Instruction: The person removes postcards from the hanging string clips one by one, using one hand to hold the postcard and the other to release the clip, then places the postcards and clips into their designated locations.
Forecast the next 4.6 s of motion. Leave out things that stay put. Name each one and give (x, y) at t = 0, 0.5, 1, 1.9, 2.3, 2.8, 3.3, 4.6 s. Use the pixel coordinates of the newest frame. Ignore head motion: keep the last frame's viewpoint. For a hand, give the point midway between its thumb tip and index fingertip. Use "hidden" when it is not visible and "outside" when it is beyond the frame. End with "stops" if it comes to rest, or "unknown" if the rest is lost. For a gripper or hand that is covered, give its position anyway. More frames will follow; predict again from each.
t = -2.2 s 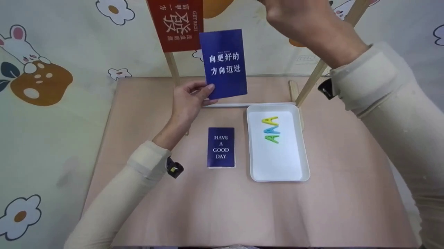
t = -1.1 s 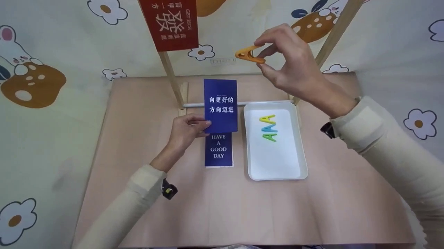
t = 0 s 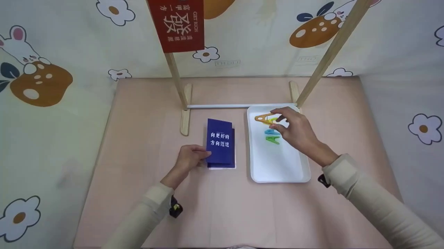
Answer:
orange clip: (267, 120) (271, 139) (271, 149) stops
left hand: (206, 154) (205, 161) (204, 163) (204, 160) (201, 160) (194, 154) (178, 122) (172, 84)
right hand: (267, 122) (272, 141) (273, 151) (276, 154) (276, 155) (276, 154) (277, 127) (232, 43)

